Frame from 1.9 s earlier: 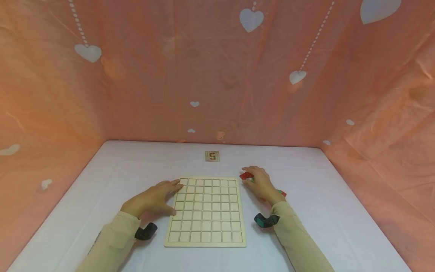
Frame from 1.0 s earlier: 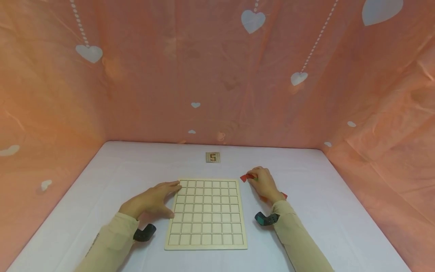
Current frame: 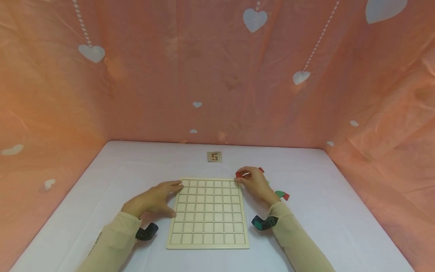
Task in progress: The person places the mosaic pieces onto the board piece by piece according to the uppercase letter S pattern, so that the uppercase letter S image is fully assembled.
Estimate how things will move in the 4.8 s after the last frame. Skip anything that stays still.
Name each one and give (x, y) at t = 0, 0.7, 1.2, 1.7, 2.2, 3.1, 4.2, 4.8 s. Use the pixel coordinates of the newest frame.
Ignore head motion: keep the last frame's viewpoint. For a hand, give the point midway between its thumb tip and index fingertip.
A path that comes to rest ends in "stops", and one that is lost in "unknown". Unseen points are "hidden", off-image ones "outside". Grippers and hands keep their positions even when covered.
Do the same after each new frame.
red quarter-circle tile: (239, 175) (222, 183) (219, 188) stops
right hand: (234, 176) (217, 185) (213, 190) (212, 191) (213, 191) (213, 192) (231, 174) (254, 169)

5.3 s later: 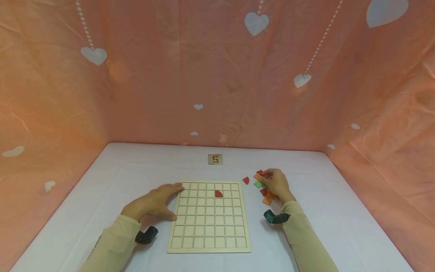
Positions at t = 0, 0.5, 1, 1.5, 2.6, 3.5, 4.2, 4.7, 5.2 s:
orange square tile: (258, 176) (258, 177) (258, 177) (253, 171) (221, 184) (212, 192) stops
right hand: (259, 178) (257, 179) (257, 179) (252, 173) (220, 185) (209, 191) (207, 193) stops

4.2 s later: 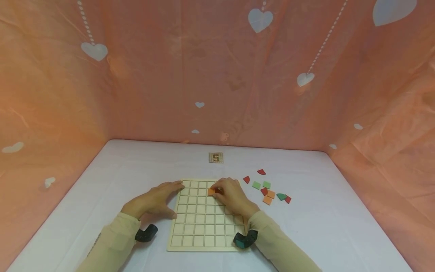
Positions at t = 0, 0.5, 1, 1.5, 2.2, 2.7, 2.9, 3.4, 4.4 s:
right hand: (208, 192) (207, 193) (206, 192) (208, 189) (232, 171) (252, 167) (256, 168) (259, 173) (254, 167)

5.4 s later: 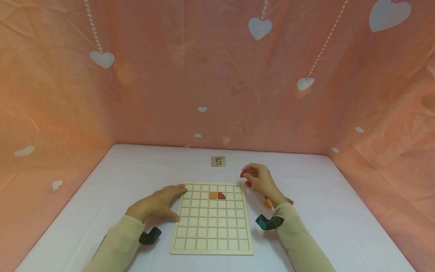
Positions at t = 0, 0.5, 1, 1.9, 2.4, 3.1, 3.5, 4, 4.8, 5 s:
red quarter-circle tile: (243, 174) (234, 179) (226, 186) (211, 191) (205, 193) stops
right hand: (241, 173) (232, 179) (222, 185) (208, 190) (201, 192) (201, 195) (202, 195) (201, 196) (207, 194) (211, 195)

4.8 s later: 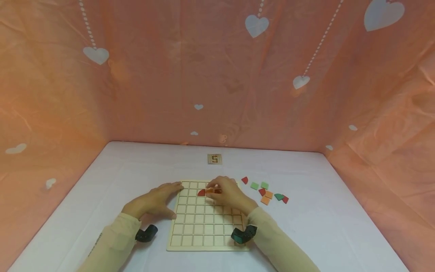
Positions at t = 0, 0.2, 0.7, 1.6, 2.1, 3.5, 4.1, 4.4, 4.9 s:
light green square tile: (255, 186) (255, 186) (255, 186) (255, 186) (255, 186) (253, 183) (242, 180) (234, 183) (221, 190)
right hand: (203, 192) (207, 193) (216, 190) (237, 179) (246, 179) (251, 184) (240, 181) (231, 183) (218, 191)

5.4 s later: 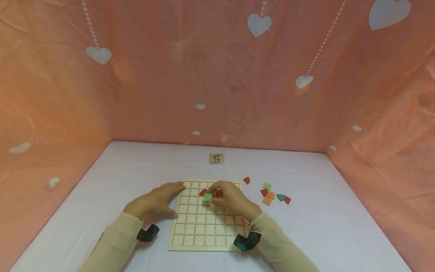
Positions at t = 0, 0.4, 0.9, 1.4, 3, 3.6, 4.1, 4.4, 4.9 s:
right hand: (205, 198) (199, 200) (200, 201) (198, 200) (199, 200) (200, 201) (203, 200) (206, 198) (213, 191)

